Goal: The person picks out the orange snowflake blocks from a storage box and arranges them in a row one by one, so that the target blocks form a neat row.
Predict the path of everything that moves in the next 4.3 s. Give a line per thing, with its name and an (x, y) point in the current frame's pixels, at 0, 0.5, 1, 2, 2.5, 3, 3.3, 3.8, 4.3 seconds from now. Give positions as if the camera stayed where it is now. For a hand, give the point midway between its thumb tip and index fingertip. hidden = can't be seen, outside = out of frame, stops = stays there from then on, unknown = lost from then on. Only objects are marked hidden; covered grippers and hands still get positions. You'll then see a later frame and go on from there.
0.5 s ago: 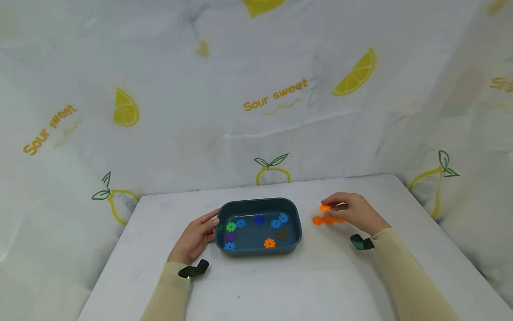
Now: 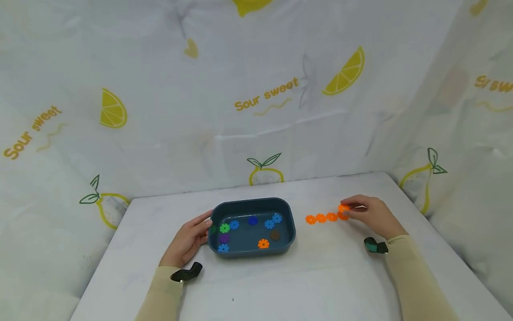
right hand: (349, 210) (356, 212) (357, 213) (357, 213) (358, 213) (353, 209) (323, 202) (274, 215) (265, 240)

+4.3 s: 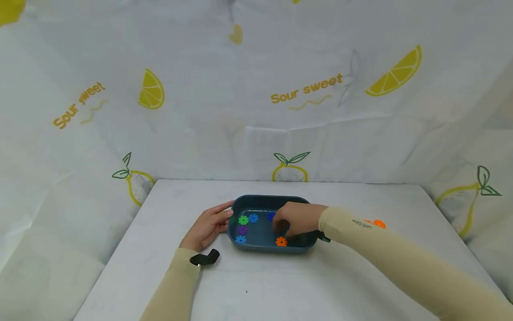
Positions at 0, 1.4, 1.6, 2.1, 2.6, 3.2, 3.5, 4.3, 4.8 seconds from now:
orange snowflake block: (281, 242) (281, 241) (281, 241) (282, 234) (289, 218) (319, 210) (351, 213) (389, 219) (391, 223)
right hand: (286, 238) (285, 244) (286, 245) (286, 239) (294, 222) (327, 214) (357, 216) (396, 222) (399, 225)

